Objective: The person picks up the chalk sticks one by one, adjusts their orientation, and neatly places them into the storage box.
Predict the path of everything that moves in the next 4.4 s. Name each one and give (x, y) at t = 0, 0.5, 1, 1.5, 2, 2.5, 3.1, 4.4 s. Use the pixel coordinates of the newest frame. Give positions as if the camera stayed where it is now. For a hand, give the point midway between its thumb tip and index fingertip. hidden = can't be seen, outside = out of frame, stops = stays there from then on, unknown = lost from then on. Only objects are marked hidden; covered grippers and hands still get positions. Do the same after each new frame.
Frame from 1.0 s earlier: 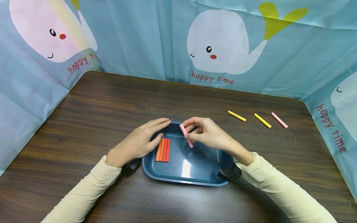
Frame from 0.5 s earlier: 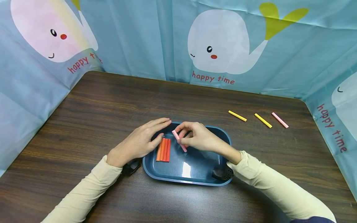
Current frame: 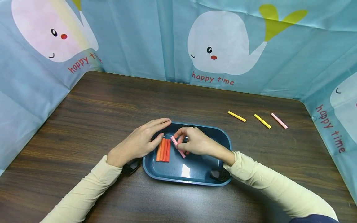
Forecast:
pink chalk stick: (178, 147) (177, 150) (171, 152) stops
right hand: (171, 145) (170, 146) (169, 146) (170, 145) (175, 141) (182, 135) (196, 128) (239, 120)

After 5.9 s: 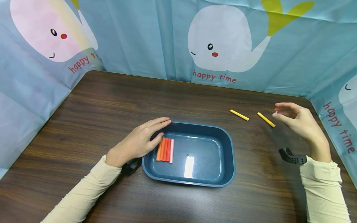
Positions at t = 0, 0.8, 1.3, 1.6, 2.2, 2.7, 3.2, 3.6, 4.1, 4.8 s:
pink chalk stick: (283, 119) (283, 119) (283, 119) (281, 123) (281, 119) (276, 115) (270, 114) (266, 114) (258, 115) (246, 118)
right hand: (273, 111) (279, 116) (280, 118) (279, 121) (278, 118) (274, 114) (268, 112) (263, 112) (255, 111) (244, 115)

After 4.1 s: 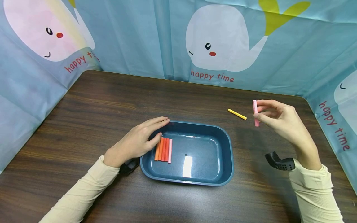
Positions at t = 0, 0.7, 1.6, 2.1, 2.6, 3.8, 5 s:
pink chalk stick: (256, 113) (245, 116) (227, 124) (209, 129) (196, 131) (178, 141) (178, 149)
right hand: (252, 110) (242, 114) (223, 122) (204, 126) (191, 128) (172, 139) (171, 145)

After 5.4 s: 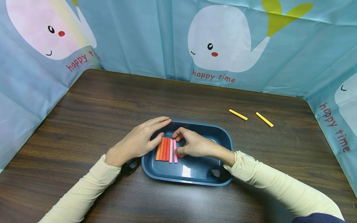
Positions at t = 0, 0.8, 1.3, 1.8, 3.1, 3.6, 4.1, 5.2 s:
right hand: (170, 146) (174, 140) (183, 131) (194, 123) (218, 114) (223, 113) (227, 113) (231, 113)

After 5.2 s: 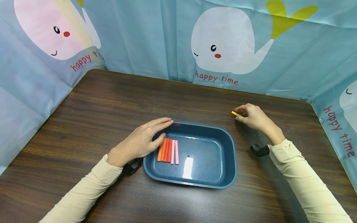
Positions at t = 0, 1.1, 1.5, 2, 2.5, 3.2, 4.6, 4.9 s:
yellow chalk stick: (240, 116) (239, 117) (239, 118) (238, 119) (237, 120) (228, 126) (198, 133) (194, 135)
right hand: (233, 114) (233, 115) (233, 115) (232, 116) (232, 116) (224, 120) (192, 129) (188, 130)

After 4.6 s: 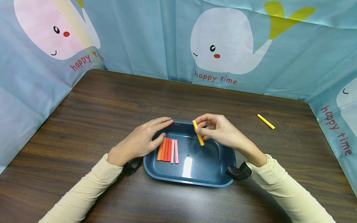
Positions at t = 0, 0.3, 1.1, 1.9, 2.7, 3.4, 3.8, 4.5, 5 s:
yellow chalk stick: (198, 133) (194, 134) (185, 142) (185, 150) (183, 151) (180, 152) stops
right hand: (192, 128) (188, 129) (178, 140) (178, 146) (177, 146) (178, 143) (181, 138) (194, 129) (206, 124)

